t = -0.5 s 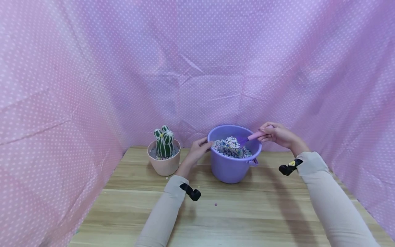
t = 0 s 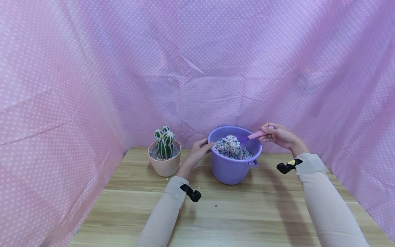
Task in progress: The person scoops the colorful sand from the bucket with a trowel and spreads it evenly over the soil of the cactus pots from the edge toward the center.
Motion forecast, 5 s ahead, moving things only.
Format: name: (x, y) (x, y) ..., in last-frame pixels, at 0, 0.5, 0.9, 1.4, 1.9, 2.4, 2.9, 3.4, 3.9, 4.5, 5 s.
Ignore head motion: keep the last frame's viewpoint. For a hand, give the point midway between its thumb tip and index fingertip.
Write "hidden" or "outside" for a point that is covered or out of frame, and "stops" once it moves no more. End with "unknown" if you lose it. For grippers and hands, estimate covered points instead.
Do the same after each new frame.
purple trowel with pink handle: (247, 139) (249, 136) (246, 133) (228, 131) (206, 136) (198, 141) (196, 144) (195, 145) (193, 145) stops
left hand: (211, 141) (211, 141) (206, 140) (171, 139) (144, 145) (149, 151) stops
right hand: (262, 132) (265, 128) (261, 125) (241, 124) (220, 126) (210, 130) (207, 134) (205, 134) (203, 134) (201, 134) (199, 134)

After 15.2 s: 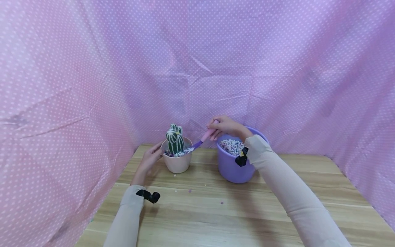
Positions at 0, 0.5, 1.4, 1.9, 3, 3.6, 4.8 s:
purple trowel with pink handle: (201, 141) (201, 142) (201, 142) (200, 141) (203, 142) (205, 141) (252, 135)
left hand: (160, 146) (160, 147) (161, 145) (160, 146) (160, 147) (160, 148) (216, 138)
right hand: (207, 128) (207, 129) (207, 129) (206, 129) (209, 130) (213, 128) (260, 128)

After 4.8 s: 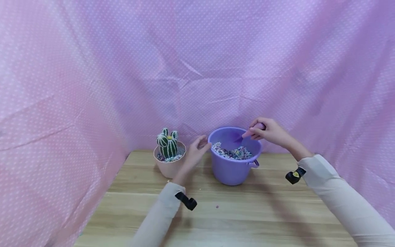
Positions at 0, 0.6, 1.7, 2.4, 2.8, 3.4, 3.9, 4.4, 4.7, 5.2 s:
purple trowel with pink handle: (243, 137) (240, 138) (236, 140) (237, 143) stops
right hand: (250, 130) (246, 129) (243, 132) (244, 137) stops

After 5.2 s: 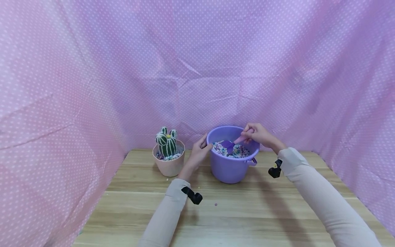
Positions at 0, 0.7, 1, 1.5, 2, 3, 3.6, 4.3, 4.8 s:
purple trowel with pink handle: (234, 142) (235, 142) (235, 142) (238, 141) (238, 140) (242, 134) (245, 135) (229, 129) (207, 132)
left hand: (209, 139) (209, 139) (209, 139) (208, 139) (209, 139) (208, 139) (208, 143) (161, 149) (152, 153)
right hand: (243, 135) (245, 135) (245, 135) (247, 133) (247, 133) (253, 126) (257, 125) (240, 119) (218, 122)

